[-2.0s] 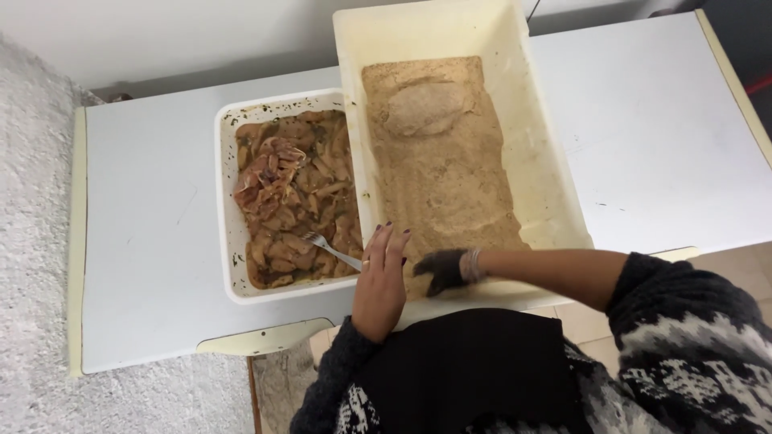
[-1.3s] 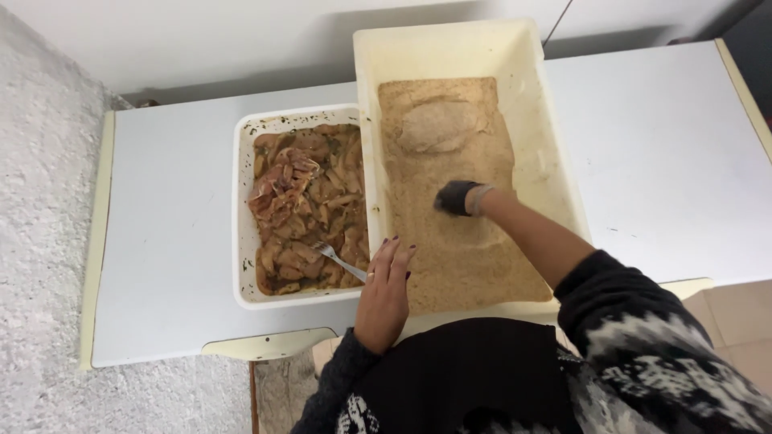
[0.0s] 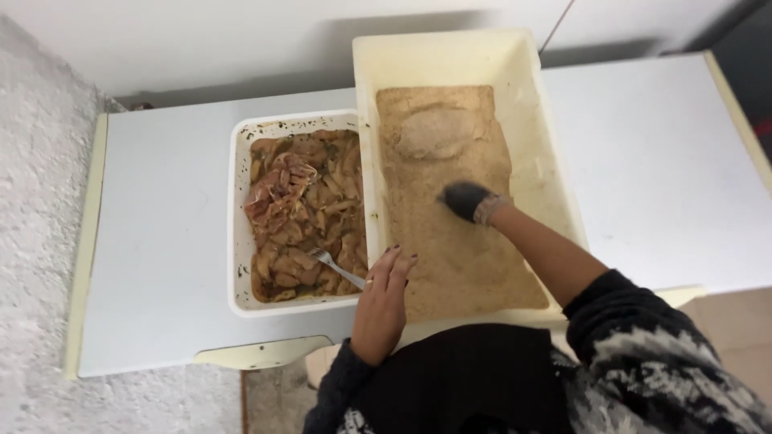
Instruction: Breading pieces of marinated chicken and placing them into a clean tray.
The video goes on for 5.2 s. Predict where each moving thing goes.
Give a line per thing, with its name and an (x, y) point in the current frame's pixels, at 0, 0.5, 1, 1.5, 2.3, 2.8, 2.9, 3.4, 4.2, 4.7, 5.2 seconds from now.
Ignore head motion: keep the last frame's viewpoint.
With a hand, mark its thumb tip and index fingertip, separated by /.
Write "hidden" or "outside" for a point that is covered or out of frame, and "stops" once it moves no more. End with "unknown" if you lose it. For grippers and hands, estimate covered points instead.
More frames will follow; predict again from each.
breaded chicken cutlet: (468, 223) (471, 215) (454, 214) (458, 219) (458, 219) (458, 219) (458, 219) (466, 214) (449, 197) (430, 111) (430, 119)
right hand: (443, 208)/(446, 208) (457, 193)/(467, 173) (465, 200)/(464, 179) (419, 301)/(430, 263) (465, 216)/(461, 215) (434, 195)/(437, 195) (429, 182)/(434, 183) (441, 190)/(455, 164) (461, 174)/(466, 165) (460, 97)/(467, 97) (454, 97)/(471, 116)

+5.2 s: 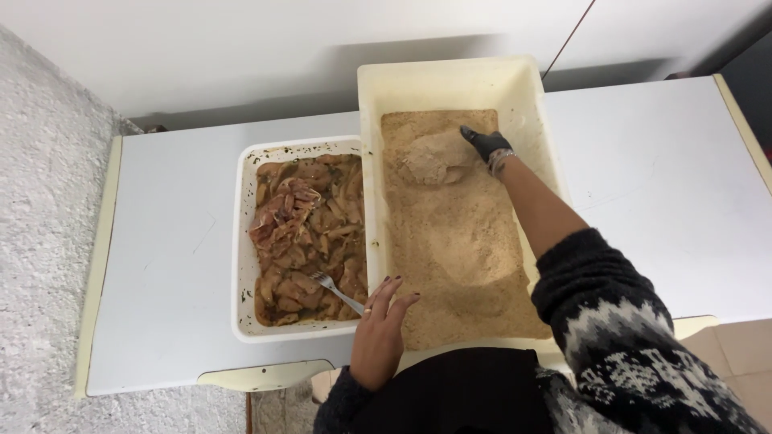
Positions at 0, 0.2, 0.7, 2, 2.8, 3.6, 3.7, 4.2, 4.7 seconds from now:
breaded chicken cutlet: (437, 157) (439, 158) (433, 150) (448, 219) (464, 264) (472, 264) (472, 264) (472, 264) hidden
left hand: (390, 319)/(412, 295) (390, 320)/(413, 295) (391, 318)/(412, 293) (386, 320)/(407, 297) (382, 324)/(402, 297) (411, 331)/(421, 307) (417, 334)/(420, 314) (530, 412)/(523, 403) outside
right hand: (462, 127)/(480, 144) (459, 130)/(474, 146) (443, 136)/(454, 134) (450, 224)/(456, 190) (459, 249)/(464, 203) (459, 299)/(448, 260) (473, 290)/(464, 273) (557, 372)/(584, 326) outside

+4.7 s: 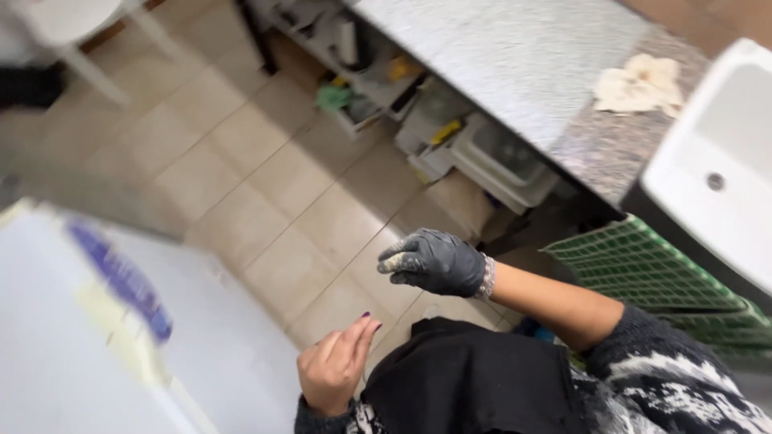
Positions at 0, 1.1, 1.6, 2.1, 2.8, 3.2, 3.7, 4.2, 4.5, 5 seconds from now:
white plastic tray: (507, 151) (507, 151) (507, 151) (621, 18) (631, 4) outside outside (621, 7) (539, 52) (431, 115)
clear food processor bowl: (513, 151) (513, 151) (513, 151) (513, 151) (513, 151) (513, 151) (513, 151) (631, 6) (552, 80) (557, 59)
large cream plastic tray: (501, 175) (617, 48) (602, 58) (607, 51) (609, 44) stops
left hand: (376, 321)/(366, 317) (541, 117)/(539, 113) (553, 86)/(562, 79) (552, 101)/(555, 97) (554, 91)/(557, 91) (561, 89)/(564, 81) (563, 89)/(562, 78) (581, 57)/(597, 39) (523, 90)/(528, 87) (524, 75)/(532, 69)
right hand: (395, 284)/(385, 269) (603, 105)/(614, 97) (593, 114)/(593, 110) (573, 128)/(575, 122) (583, 111)/(588, 109) (592, 101)/(596, 100) (586, 98)/(597, 90) (596, 110)/(601, 106) (558, 137)/(556, 130) (481, 161)/(481, 156)

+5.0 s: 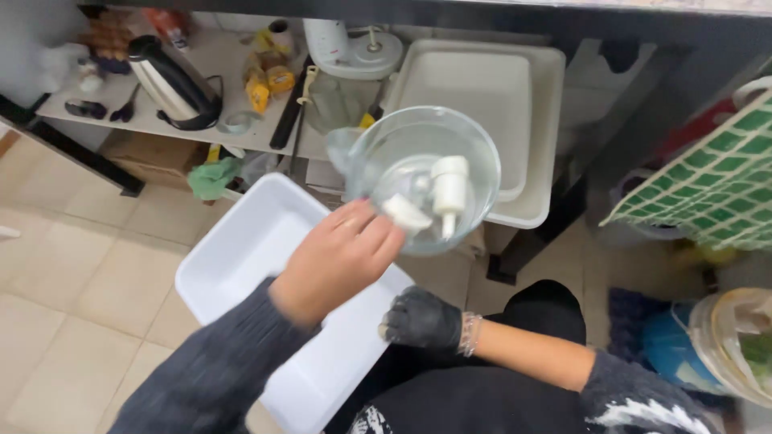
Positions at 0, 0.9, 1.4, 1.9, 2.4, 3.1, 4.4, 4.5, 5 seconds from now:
white plastic tray: (289, 301) (284, 278) (304, 276) (249, 326) outside outside outside stops
clear food processor bowl: (422, 181) (460, 133) (471, 166) (471, 166) (471, 166) hidden hidden hidden hidden
large cream plastic tray: (476, 133) (476, 133) (418, 101) (469, 178) (469, 178) hidden hidden hidden hidden
left hand: (379, 242)/(386, 230) (445, 169)/(450, 160) (447, 204)/(447, 201) (295, 275)/(292, 263) outside outside outside outside outside
right hand: (392, 331)/(388, 324) (395, 342)/(387, 336) (402, 333)/(395, 327) (392, 349)/(375, 345) outside outside outside outside outside

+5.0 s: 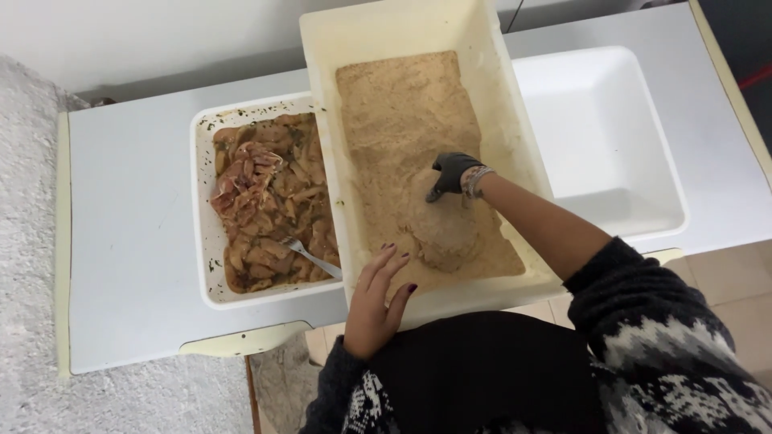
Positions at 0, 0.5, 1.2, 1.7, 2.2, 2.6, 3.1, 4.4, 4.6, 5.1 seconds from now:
breaded chicken cutlet: (442, 219) (441, 220) (447, 212) (450, 232) (440, 229) (553, 133) (583, 162) (568, 191) stops
breaded chicken cutlet: hidden hidden hidden hidden hidden hidden hidden (432, 225) (431, 225) (433, 201)
left hand: (411, 284)/(406, 256) (412, 286)/(404, 256) (411, 282)/(398, 257) (408, 279)/(396, 256) (408, 278)/(396, 255) (395, 278)/(381, 256) stops
right hand: (429, 197)/(437, 165) (438, 214)/(432, 172) (448, 192)/(446, 177) (449, 217)/(444, 187) (442, 217)/(432, 187) (556, 130)/(579, 78) (590, 154)/(604, 131) (429, 208)/(438, 181) (435, 206)/(438, 182) (446, 193)/(448, 164)

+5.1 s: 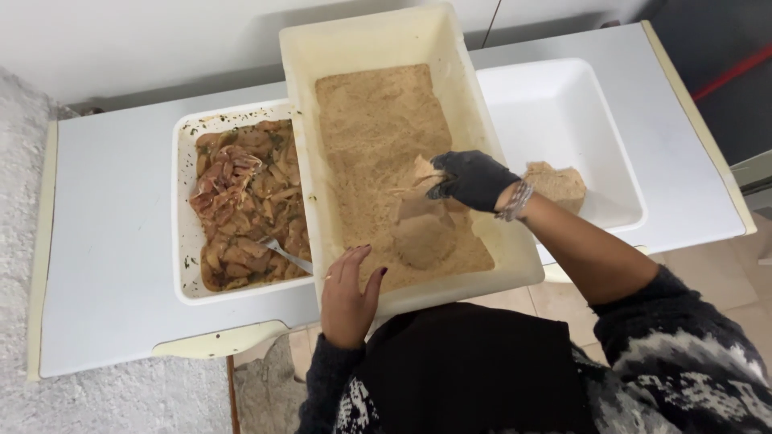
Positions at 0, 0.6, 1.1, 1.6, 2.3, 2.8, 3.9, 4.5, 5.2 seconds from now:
breaded chicken cutlet: (420, 195) (509, 137) (528, 102) (514, 122) stops
breaded chicken cutlet: (423, 241) (423, 241) (423, 241) (423, 241) (413, 219) (409, 209) (537, 164) (538, 184) (538, 184)
left hand: (382, 267)/(367, 246) (385, 272)/(373, 253) (375, 272)/(359, 254) (373, 267)/(357, 249) (372, 272)/(362, 255) stops
right hand: (433, 189)/(434, 162) (523, 110)/(501, 92) (543, 82)/(534, 75) (522, 110)/(541, 93) (405, 180)/(415, 162) (420, 195)/(417, 182) (569, 142)/(575, 131) (434, 168)/(433, 163) (401, 192)/(408, 174)

